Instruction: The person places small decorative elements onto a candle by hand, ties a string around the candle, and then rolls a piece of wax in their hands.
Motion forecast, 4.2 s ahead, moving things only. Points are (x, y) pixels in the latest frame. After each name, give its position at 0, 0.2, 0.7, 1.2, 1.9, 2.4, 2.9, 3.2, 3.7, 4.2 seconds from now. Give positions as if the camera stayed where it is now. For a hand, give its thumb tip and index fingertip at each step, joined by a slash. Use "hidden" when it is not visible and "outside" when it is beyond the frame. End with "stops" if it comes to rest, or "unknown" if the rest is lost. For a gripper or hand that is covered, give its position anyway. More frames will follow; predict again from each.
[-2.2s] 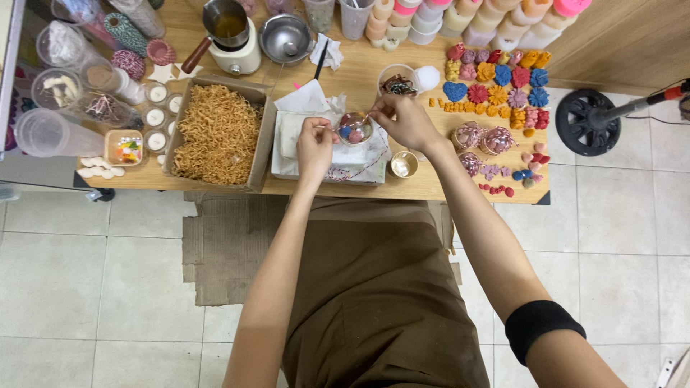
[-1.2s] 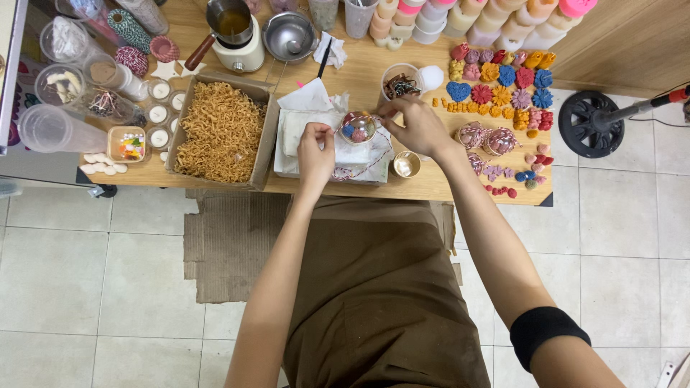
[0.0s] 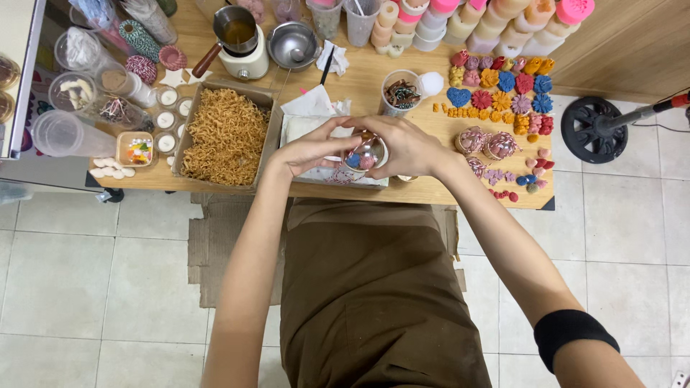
flower candle with clear dome lid: (363, 152) (368, 163) (369, 155) (353, 137) (335, 124) (328, 115) (344, 133) (337, 137) (344, 167) (343, 172)
red and white twine: (343, 170) (344, 177) (355, 180) (350, 171) (349, 171) (340, 200) (338, 174) (332, 170) (333, 185) (341, 173)
left hand: (356, 140)/(356, 123) (365, 156)/(364, 137) (359, 150)/(367, 154) (357, 139)/(342, 127) (340, 127)/(318, 116) (331, 114)/(317, 106) (343, 132)/(332, 120) (332, 134)/(330, 128) (337, 162)/(340, 160) (342, 169)/(334, 164)
right hand: (372, 174)/(346, 123) (376, 187)/(349, 135) (373, 159)/(366, 137) (359, 169)/(357, 169) (369, 199)/(368, 196) (349, 250)/(354, 249) (342, 170)/(340, 149) (350, 167)/(344, 169) (363, 164)/(373, 169) (350, 155)/(353, 170)

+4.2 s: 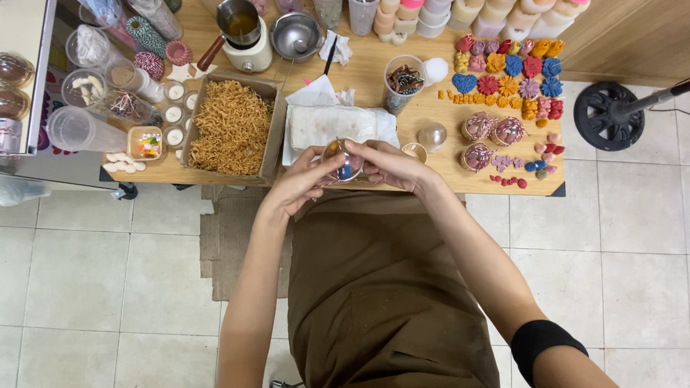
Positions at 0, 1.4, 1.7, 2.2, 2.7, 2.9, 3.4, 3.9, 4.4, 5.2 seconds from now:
flower candle with clear dome lid: (343, 161) (339, 128) stops
red and white twine: (341, 162) (322, 124) (322, 125) (360, 122) (339, 124) (340, 126) (340, 124) (339, 125) (340, 123) (336, 127)
left hand: (341, 157)/(335, 154) (317, 104)/(310, 97) (314, 106)/(308, 99) (330, 151)/(327, 101) (347, 146)/(328, 106) (348, 149)/(327, 110) (346, 149)/(331, 110) (353, 143)/(332, 110) (331, 152)/(318, 109) (319, 140)/(318, 123)
right hand: (349, 142)/(353, 159) (335, 124)/(355, 130) (340, 121)/(356, 129) (363, 122)/(375, 112) (335, 145)/(332, 105) (339, 142)/(331, 107) (345, 143)/(336, 105) (339, 133)/(337, 110) (361, 147)/(357, 102) (338, 143)/(328, 115)

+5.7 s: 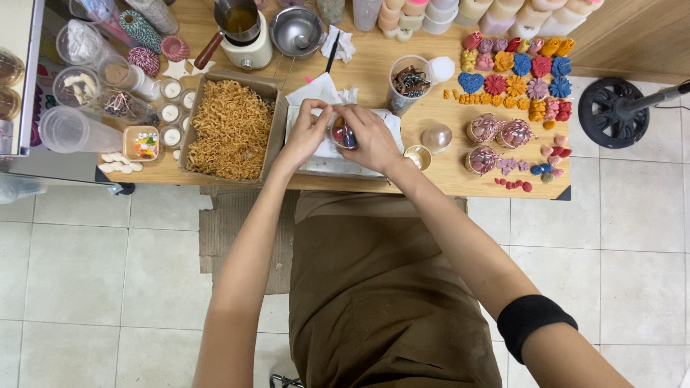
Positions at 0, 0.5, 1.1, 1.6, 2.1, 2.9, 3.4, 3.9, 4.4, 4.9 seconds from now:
red and white twine: (334, 126) (339, 132) (359, 131) (349, 129) (334, 129) (335, 130) (372, 134) (362, 124) (379, 125) (382, 113)
left hand: (331, 114)/(325, 107) (351, 147)/(335, 118) (366, 148)/(349, 117) (362, 150)/(337, 108) (318, 124)/(316, 109) (326, 119)/(314, 107) (353, 124)/(336, 109) (344, 119)/(332, 109) (298, 104)/(316, 91) (329, 93)/(328, 87)
right hand: (342, 154)/(333, 107) (372, 140)/(370, 127) (373, 135)/(376, 127) (350, 145)/(350, 102) (351, 152)/(342, 120) (354, 158)/(348, 98) (385, 137)/(383, 120) (375, 125)/(369, 108) (386, 97)/(380, 88) (390, 84)/(381, 76)

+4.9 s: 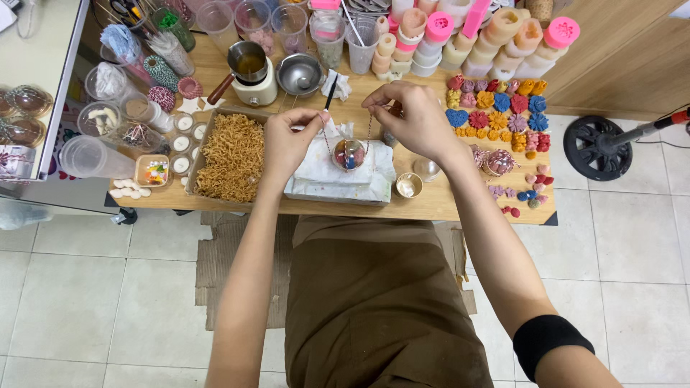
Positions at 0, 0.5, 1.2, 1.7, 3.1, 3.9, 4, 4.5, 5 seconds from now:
red and white twine: (369, 131) (360, 114) (356, 113) (351, 105) (350, 121) (350, 120) (350, 119) (350, 125) (348, 143)
left hand: (325, 119)/(324, 115) (337, 91)/(324, 88) (353, 109)/(357, 102) (346, 106)/(353, 100) (346, 121)/(342, 119) (347, 121)/(343, 118) (347, 121)/(343, 118) (340, 134)/(335, 132) (303, 163)/(297, 163)
right hand: (375, 109)/(367, 103) (367, 90)/(360, 86) (358, 86)/(350, 66) (356, 113)/(354, 105) (355, 114)/(350, 117) (357, 115)/(348, 117) (355, 115)/(348, 119) (370, 106)/(366, 109) (405, 120)/(400, 125)

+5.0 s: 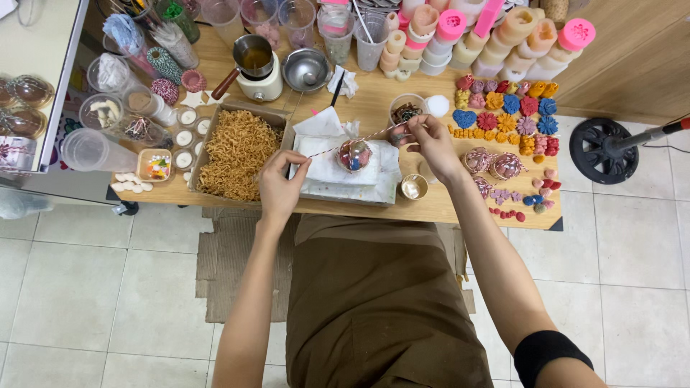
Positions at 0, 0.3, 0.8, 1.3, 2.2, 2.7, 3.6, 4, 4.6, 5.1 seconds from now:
left hand: (309, 162)/(303, 162) (299, 169)/(295, 169) (321, 183)/(305, 164) (367, 182)/(340, 164) (357, 172)/(348, 151) (356, 172)/(351, 152) (354, 174)/(345, 157) (355, 174)/(345, 159) (357, 175)/(339, 163) (338, 161)/(334, 142)
right hand: (414, 120)/(409, 125) (423, 126)/(418, 129) (413, 151)/(415, 141) (365, 177)/(359, 124) (361, 175)/(361, 141) (359, 175)/(366, 146) (359, 175)/(366, 146) (359, 177)/(365, 145) (362, 177)/(369, 143) (377, 170)/(377, 137)

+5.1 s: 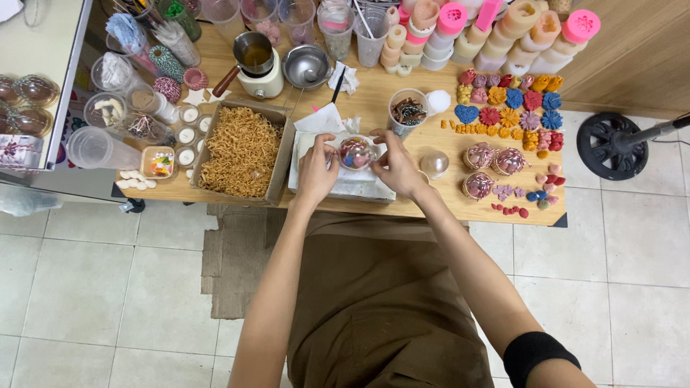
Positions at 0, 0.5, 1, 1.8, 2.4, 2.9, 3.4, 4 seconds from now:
left hand: (335, 157)/(331, 138) (343, 153)/(333, 158) (339, 151)/(334, 160) (341, 147)/(339, 156) (344, 152)/(344, 158) (346, 135)/(351, 134) (356, 143)/(348, 139) (362, 147)/(358, 139)
right hand: (373, 166)/(374, 132) (370, 150)/(374, 144) (372, 144)/(376, 143) (363, 132)/(369, 133) (362, 129)/(376, 134) (367, 139)/(362, 135) stops

